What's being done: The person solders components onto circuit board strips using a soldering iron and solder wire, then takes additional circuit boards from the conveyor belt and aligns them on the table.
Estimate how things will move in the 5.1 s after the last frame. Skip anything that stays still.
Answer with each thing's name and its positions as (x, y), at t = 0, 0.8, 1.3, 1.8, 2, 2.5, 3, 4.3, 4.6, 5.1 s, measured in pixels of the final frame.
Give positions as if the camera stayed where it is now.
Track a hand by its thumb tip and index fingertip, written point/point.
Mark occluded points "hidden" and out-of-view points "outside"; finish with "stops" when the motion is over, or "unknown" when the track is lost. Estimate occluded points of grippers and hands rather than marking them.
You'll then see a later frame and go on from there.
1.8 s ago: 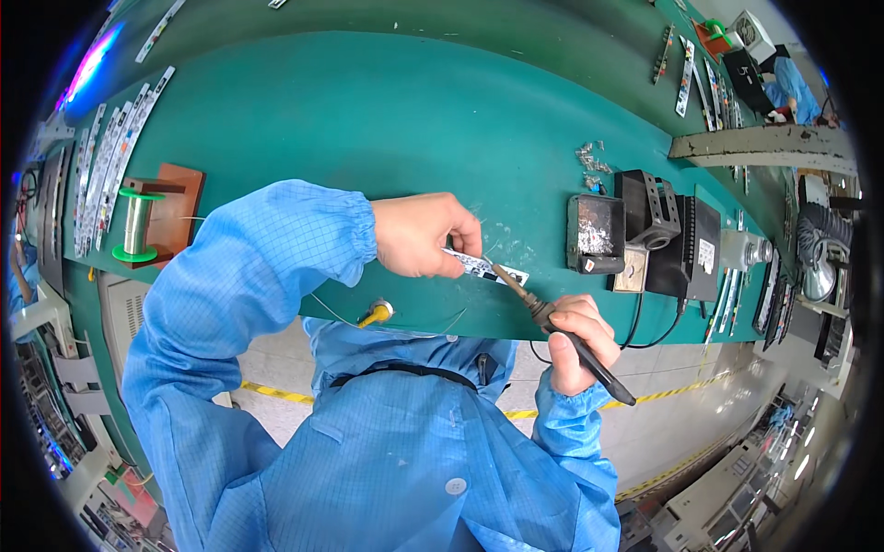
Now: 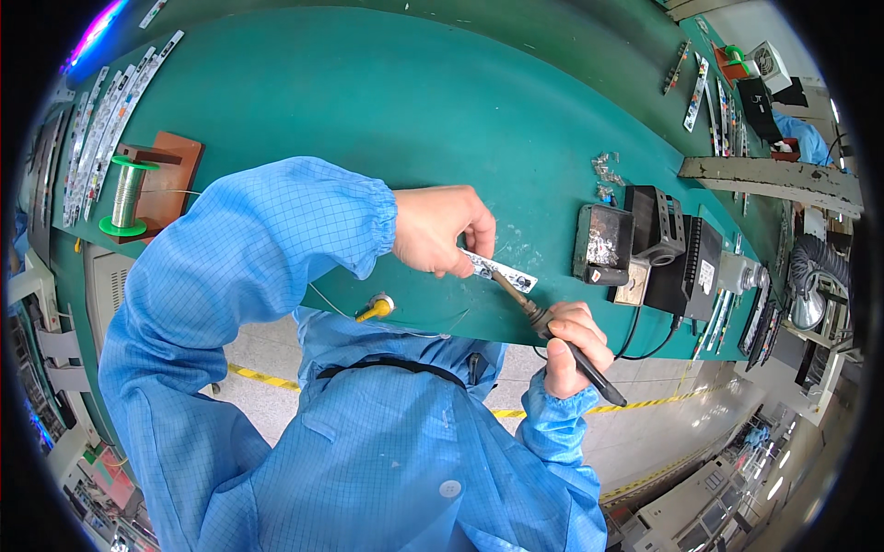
soldering iron: hidden (580, 318) (569, 340) (542, 297) (538, 290) (561, 300) (559, 327) (613, 336) (573, 338) (548, 334)
white circuit board strip: (486, 268) (477, 272) (406, 268) (408, 249) (413, 244) (413, 242) (407, 243) (407, 247) stops
solder wire: (326, 301) (326, 301) (326, 301) (326, 301) (302, 274) (325, 267) (328, 271) (325, 271) (328, 279) (329, 279)
left hand: (467, 275)/(477, 265) (456, 277)/(469, 269) (469, 307)/(494, 297) (455, 292)/(477, 269) (444, 339)/(458, 322) (456, 321)/(456, 313) (451, 302)/(451, 305) (447, 307)/(441, 315) stops

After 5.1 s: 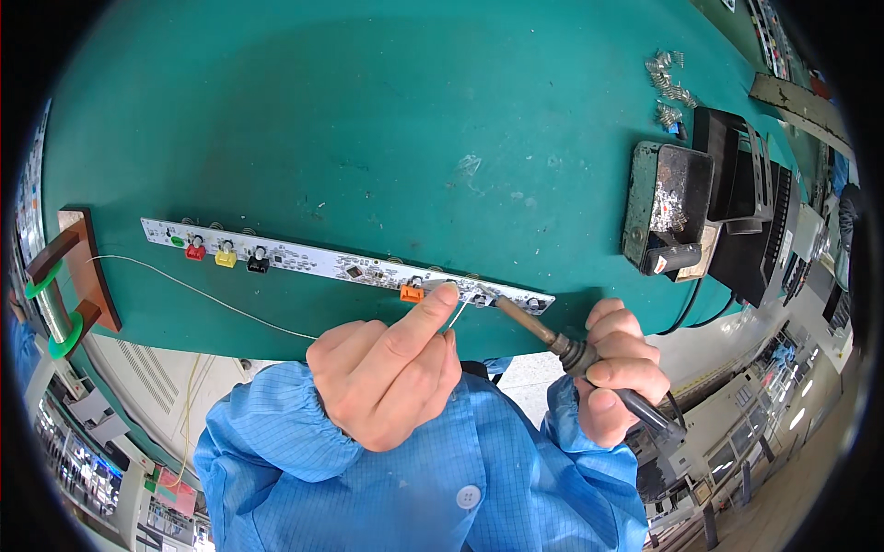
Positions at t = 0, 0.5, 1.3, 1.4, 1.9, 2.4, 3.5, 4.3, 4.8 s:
soldering iron: (583, 362) (594, 365) (657, 334) (649, 327) (621, 320) (573, 286) (611, 317) (604, 290) (640, 277)
white circuit board strip: (345, 268) (347, 269) (348, 257) (349, 251) (347, 247) (342, 244) (389, 270) hidden (59, 319)
solder wire: (262, 322) (265, 323) (257, 323) (258, 319) (251, 322) (240, 321) (166, 302) stops
left hand: (428, 330)/(421, 340) (430, 331)/(423, 339) (428, 332)/(420, 349) (428, 328)/(422, 345) (436, 327)/(428, 344) (430, 339)/(422, 352) (225, 282)/(217, 240) unknown
right hand: (590, 405)/(597, 371) (602, 408)/(609, 380) (615, 384)/(658, 335) (613, 384)/(654, 328) (589, 358)/(628, 309) (525, 300)/(574, 280) (547, 317)/(628, 322) (587, 277)/(632, 261) (608, 275)/(659, 270)

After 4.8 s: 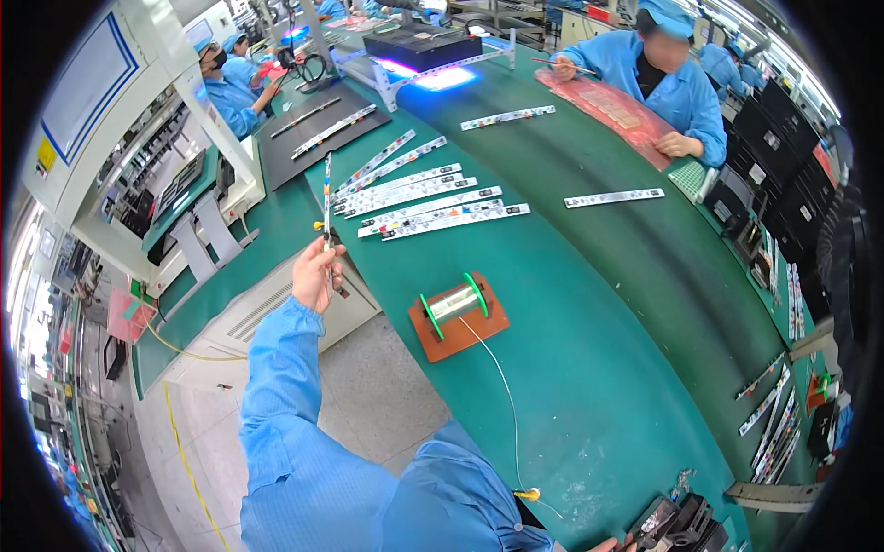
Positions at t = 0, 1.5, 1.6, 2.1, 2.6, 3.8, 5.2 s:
soldering iron: (626, 544) hidden hidden hidden (599, 550) (662, 550) outside
white circuit board strip: (329, 221) (266, 181) (266, 181) (266, 181) (266, 181) (266, 181) hidden
left hand: (330, 244)/(331, 228) (285, 240)/(283, 251) (293, 240)/(291, 249) (285, 241)/(280, 240) (306, 213)/(311, 217) (464, 307)/(459, 255) (467, 307)/(463, 265)
right hand: (614, 538)/(635, 543) (612, 540)/(635, 544) (612, 540)/(634, 544) (613, 539)/(636, 544) (599, 536)/(623, 535) outside/(673, 547) (506, 543)/(512, 539)

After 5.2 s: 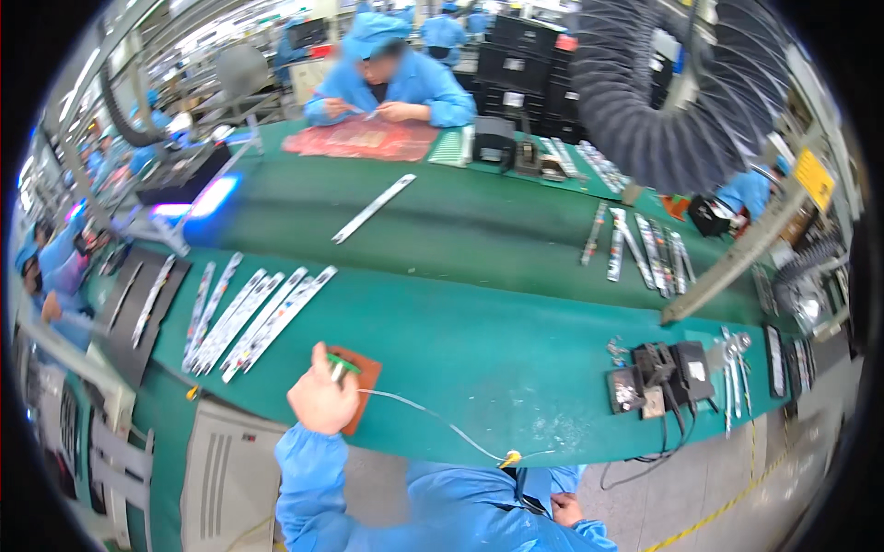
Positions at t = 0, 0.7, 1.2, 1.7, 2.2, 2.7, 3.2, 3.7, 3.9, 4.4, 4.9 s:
white circuit board strip: (616, 246) (616, 246) (616, 246) (616, 246) (616, 246) (616, 246) (616, 246) (616, 246) (616, 246) (608, 242) (604, 231)
left hand: (346, 373)/(319, 345) (352, 370)/(326, 339) (337, 366)/(313, 334) (336, 358)/(306, 331) (360, 277)/(358, 275) (528, 159)/(541, 142) (344, 324)/(315, 287) (556, 275)/(547, 254) (574, 247)/(562, 236) (588, 241)/(580, 232) (591, 242)/(582, 240)
right hand: (550, 502)/(551, 497) (538, 505)/(546, 503) (569, 499)/(565, 506) (548, 507)/(543, 514) (539, 477)/(536, 482) (547, 435)/(545, 439) (569, 479)/(566, 477) (584, 464)/(586, 459) (593, 433)/(599, 426) stops

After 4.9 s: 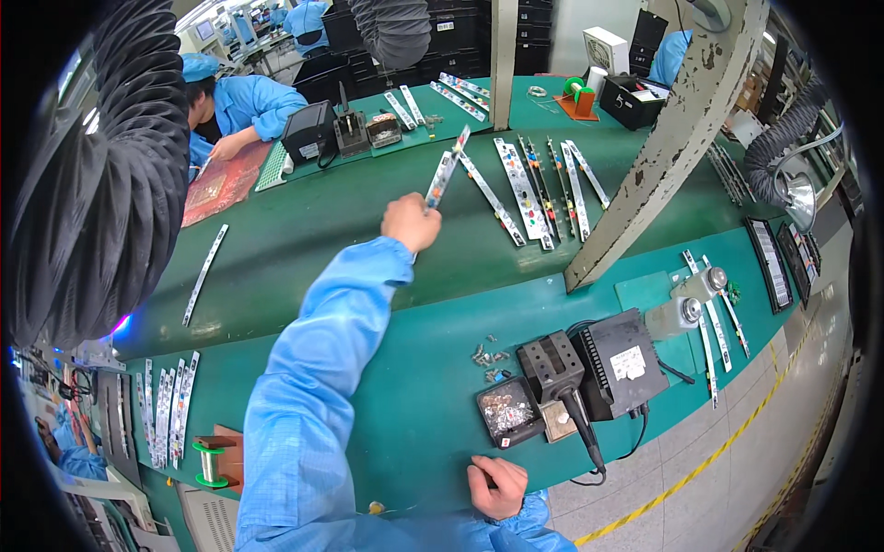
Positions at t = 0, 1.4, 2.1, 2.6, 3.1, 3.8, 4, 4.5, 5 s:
white circuit board strip: (441, 190) (351, 407) (353, 363) (353, 363) (353, 363) (353, 363) (359, 360) (355, 346) (383, 339)
white circuit board strip: (438, 179) (438, 179) (438, 179) (382, 218) (356, 405) (372, 373) (372, 372) (360, 360) (385, 353)
left hand: (430, 211)/(420, 212) (328, 442)/(344, 417) (357, 339)/(350, 317) (360, 247)/(364, 252) (290, 418)/(305, 422) (288, 395)/(273, 384) (287, 396)/(271, 384) (277, 380)/(265, 373) (363, 259)/(359, 254)
right hand: (472, 467)/(475, 459) (428, 499)/(426, 500) (454, 483)/(463, 472) (453, 482)/(461, 472) (448, 420)/(461, 384) (413, 380)/(420, 352) (416, 376)/(426, 350) (407, 374)/(417, 345) (437, 479)/(441, 461)

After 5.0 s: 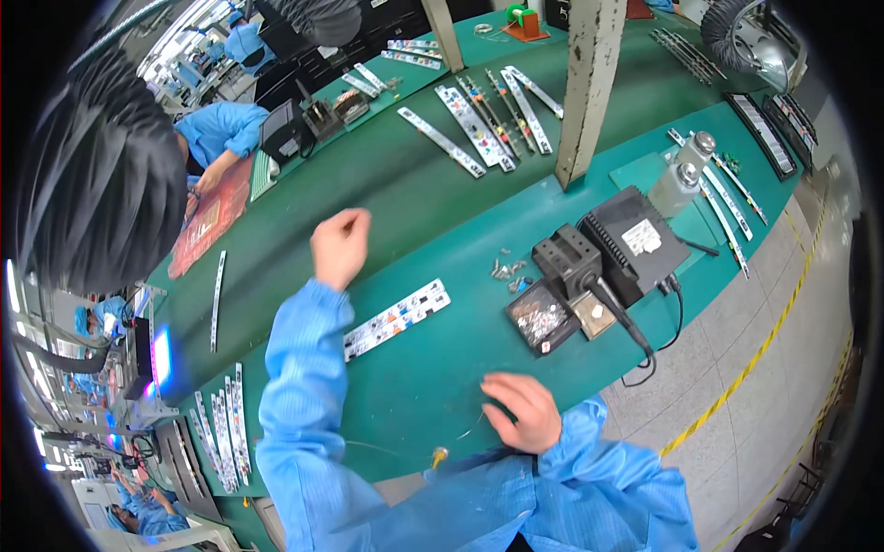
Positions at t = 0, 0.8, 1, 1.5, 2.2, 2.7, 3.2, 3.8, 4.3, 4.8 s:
white circuit board strip: (442, 142) (436, 131) (440, 140) (452, 135) (393, 270) (414, 387) (396, 388) (396, 388) (403, 384) (405, 383)
white circuit board strip: (468, 127) (468, 127) (468, 127) (463, 124) (387, 290) (398, 415) (397, 417) (393, 416) (395, 398) (398, 397)
left hand: (362, 217)/(358, 215) (435, 131)/(425, 135) (444, 129)/(431, 136) (446, 131)/(439, 133) (393, 292)/(386, 291) (404, 398)/(394, 391) (361, 440)/(354, 444) (360, 434)/(349, 432) (341, 421)/(338, 425) (339, 416)/(337, 419)
right hand: (488, 406)/(486, 385) (500, 411)/(500, 393) (501, 412)/(500, 395) (502, 407)/(504, 391) (521, 393)/(521, 374) (486, 353)/(488, 333) (495, 363)/(495, 341) (502, 365)/(504, 343) (485, 364)/(489, 333) (486, 361)/(487, 337)

